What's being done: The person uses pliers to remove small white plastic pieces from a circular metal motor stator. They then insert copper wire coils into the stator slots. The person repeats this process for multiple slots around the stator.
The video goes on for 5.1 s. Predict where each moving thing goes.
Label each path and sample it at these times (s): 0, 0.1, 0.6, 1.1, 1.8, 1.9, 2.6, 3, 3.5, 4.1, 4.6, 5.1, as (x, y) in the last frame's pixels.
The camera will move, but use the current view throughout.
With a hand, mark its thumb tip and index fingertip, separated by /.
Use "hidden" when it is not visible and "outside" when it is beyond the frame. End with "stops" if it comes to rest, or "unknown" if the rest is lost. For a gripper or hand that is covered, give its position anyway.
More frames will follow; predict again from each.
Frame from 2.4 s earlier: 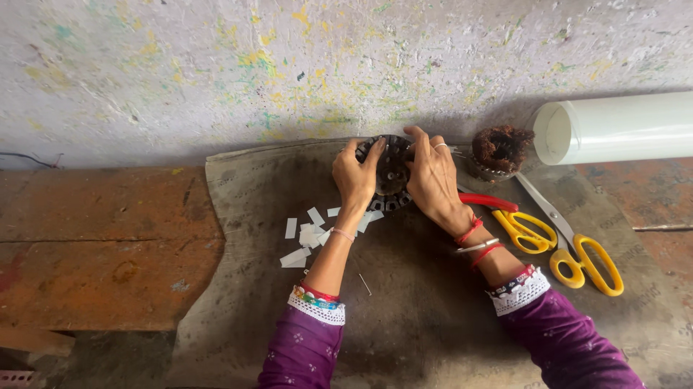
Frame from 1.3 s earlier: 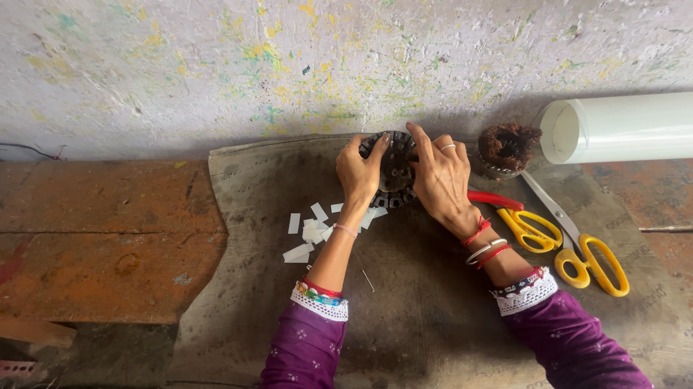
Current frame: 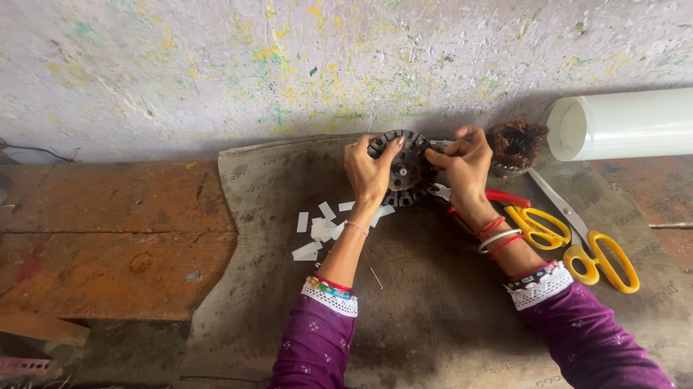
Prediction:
round slotted metal motor stator: (401, 169) (403, 170) (417, 167) (404, 166) (411, 166) (409, 170) (399, 170) (398, 171) (401, 170) stops
red-handled pliers: (460, 205) (460, 205) (460, 205) (466, 201) (465, 200) (476, 197) (460, 174) (452, 174) (452, 179) (465, 177) (456, 174) (452, 179)
left hand: (403, 143)/(381, 143) (405, 144)/(384, 145) (423, 150)/(411, 156) (444, 165)/(426, 155) (444, 175)/(421, 161) (427, 150)/(404, 142) (390, 135)/(373, 139) (388, 135)/(376, 138) (395, 138)/(376, 139) stops
right hand: (429, 151)/(454, 133) (433, 152)/(452, 136) (456, 195)/(455, 158) (492, 219)/(484, 192) (495, 211)/(497, 199) (506, 208)/(508, 201) (481, 201)/(483, 153) (474, 199)/(474, 148) (476, 196)/(471, 187) (473, 200)/(462, 198) (471, 203)/(475, 171) (470, 201)/(475, 183)

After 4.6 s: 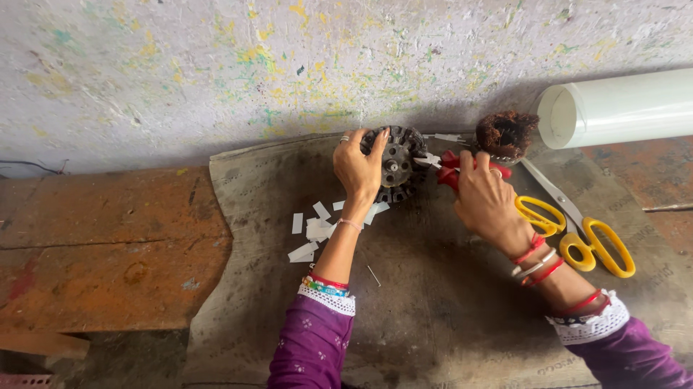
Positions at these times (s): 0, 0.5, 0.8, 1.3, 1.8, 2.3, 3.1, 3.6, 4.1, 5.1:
round slotted metal motor stator: (395, 165) (394, 167) (393, 167) (393, 168) (393, 167) (395, 168) (404, 172) (407, 166) (411, 160) (411, 160)
red-handled pliers: (448, 168) (444, 172) (454, 173) (451, 171) (442, 174) (475, 166) (451, 172) (462, 199) (473, 216) (473, 216)
small dark wire coil bundle: hidden hidden (420, 139) (421, 138) (423, 142) (440, 130) (408, 137) (401, 126) (413, 136) (423, 140)
left hand: (386, 132)/(371, 132) (387, 132)/(370, 135) (386, 131)/(370, 133) (387, 132)/(370, 133) (387, 133)/(370, 134) (383, 130)/(369, 120) (418, 154)/(408, 145) (409, 141)/(395, 134) (410, 154)/(406, 143) (426, 155)/(418, 129)
right hand: (465, 196)/(467, 164) (463, 194)/(468, 175) (475, 198)/(475, 193) (470, 195)/(471, 191) (459, 199)/(466, 184) (497, 190)/(463, 182) (471, 187)/(437, 190) (478, 217)/(472, 217) (409, 156)/(408, 116) (434, 131)/(435, 126)

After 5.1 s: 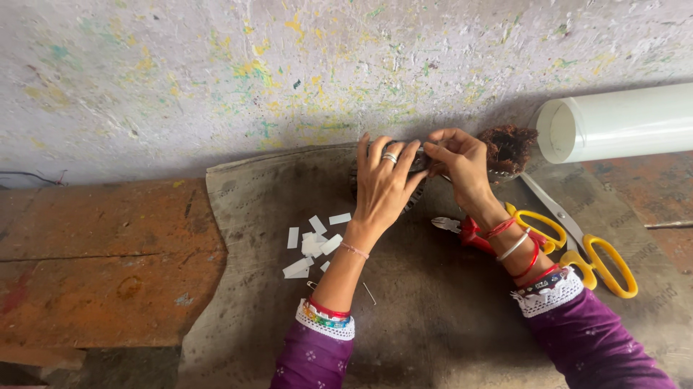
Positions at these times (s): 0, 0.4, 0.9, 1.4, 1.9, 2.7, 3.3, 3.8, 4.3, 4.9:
left hand: (422, 170)/(414, 144) (414, 154)/(417, 171) (401, 149)/(397, 175) (406, 156)/(402, 147) (408, 154)/(409, 144) (413, 165)/(404, 146) (406, 152)/(401, 147) (415, 163)/(409, 161) (407, 156)/(400, 152) (416, 162)/(403, 141)
right hand: (430, 144)/(432, 140) (458, 125)/(430, 123) (408, 168)/(408, 139) (416, 160)/(418, 144) (430, 141)/(430, 170) (421, 152)/(420, 146) (412, 162)/(414, 142) (425, 150)/(430, 157) (436, 138)/(419, 143) (428, 145)/(419, 142)

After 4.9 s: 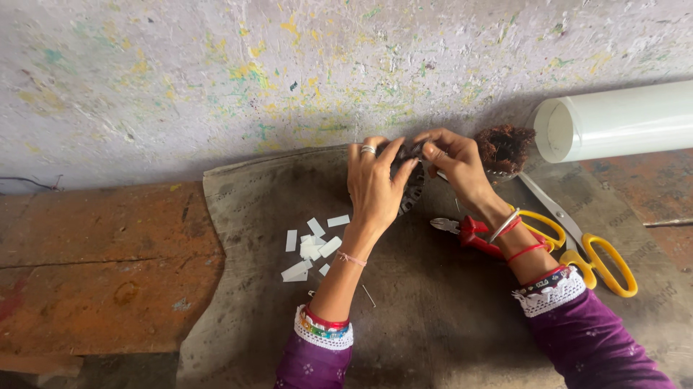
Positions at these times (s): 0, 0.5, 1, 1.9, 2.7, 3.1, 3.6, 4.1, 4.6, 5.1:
round slotted metal motor stator: (401, 180) (401, 180) (401, 180) (401, 180) (401, 180) (401, 180) (401, 180) (401, 180) (401, 180) (384, 183)
small dark wire coil bundle: (412, 150) (413, 157) (418, 155) (417, 158) (313, 161) (310, 172) (305, 190) stops
left hand: (414, 162)/(401, 141) (414, 165)/(407, 160) (412, 156)/(414, 155) (417, 161)/(420, 163) (319, 154)/(317, 156) (313, 145)/(299, 143) (353, 137)/(326, 107) (356, 141)/(344, 137) (362, 151)/(360, 154) (364, 147)/(361, 151)
right hand: (426, 144)/(418, 142) (418, 153)/(430, 114) (426, 149)/(437, 125) (424, 148)/(424, 119) (431, 145)/(431, 127) (433, 143)/(432, 129) (439, 143)/(432, 139) (430, 140)/(439, 152) (428, 151)/(424, 141) (428, 150)/(422, 140)

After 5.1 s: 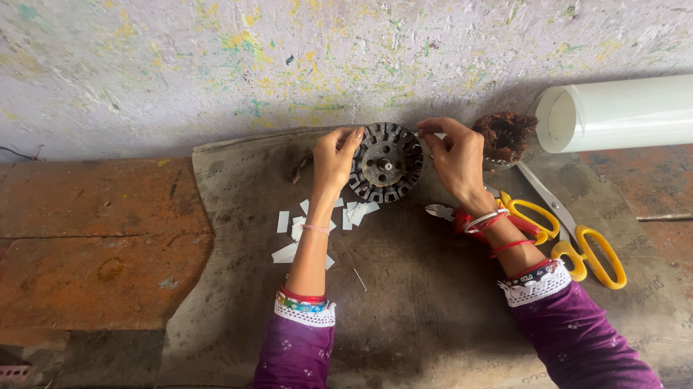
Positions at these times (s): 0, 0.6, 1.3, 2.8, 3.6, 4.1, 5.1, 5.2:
round slotted metal motor stator: (386, 163) (384, 163) (384, 163) (389, 160) (405, 169) (395, 180) (396, 152) (394, 147)
left hand: (361, 130)/(359, 133) (355, 122)/(356, 129) (369, 140)/(367, 145) (366, 165)/(365, 135) (387, 184)/(383, 126) (384, 200)/(373, 131) (399, 141)/(388, 141) (399, 140)/(389, 137)
right hand: (428, 135)/(422, 124) (431, 134)/(424, 125) (420, 141)/(416, 119) (418, 152)/(416, 116) (439, 130)/(433, 114) (433, 138)/(435, 125) (428, 141)/(423, 125) (423, 147)/(418, 131)

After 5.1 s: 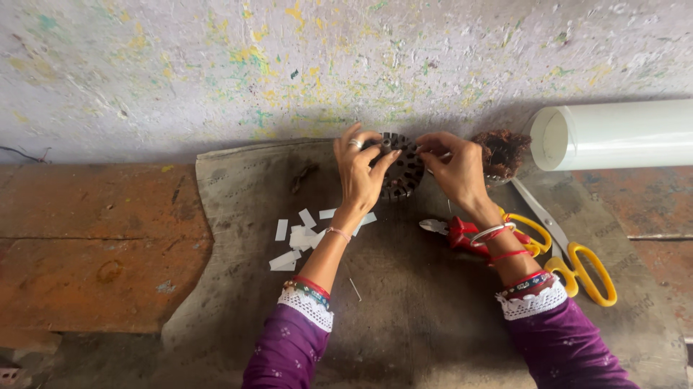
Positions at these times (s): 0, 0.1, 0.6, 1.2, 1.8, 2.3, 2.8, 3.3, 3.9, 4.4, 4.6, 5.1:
round slotted metal motor stator: (394, 165) (392, 160) (389, 162) (388, 163) (391, 162) (394, 162) (393, 163) (390, 162) (366, 146) stops
red-handled pliers: (460, 233) (460, 233) (460, 233) (460, 233) (460, 233) (460, 233) (460, 234) (445, 201) (432, 191) (426, 190) (423, 191) (422, 196)
left hand: (397, 155)/(387, 155) (398, 154)/(388, 151) (401, 175)/(376, 139) (395, 189)/(379, 137) (401, 185)/(368, 139) (408, 181)/(365, 139) (394, 161)/(361, 133) (401, 158)/(368, 134) (375, 141)/(333, 123) (380, 147)/(339, 122) (380, 148)/(339, 126) (384, 154)/(347, 120)
right hand: (425, 156)/(421, 141) (420, 161)/(416, 146) (422, 171)/(416, 160) (408, 182)/(407, 166) (419, 160)/(414, 153) (448, 225)/(446, 206) (483, 262)/(471, 214) (451, 217)/(470, 218) (430, 203)/(449, 217) (422, 202)/(447, 217) (423, 205)/(449, 212) (421, 212)/(447, 214)

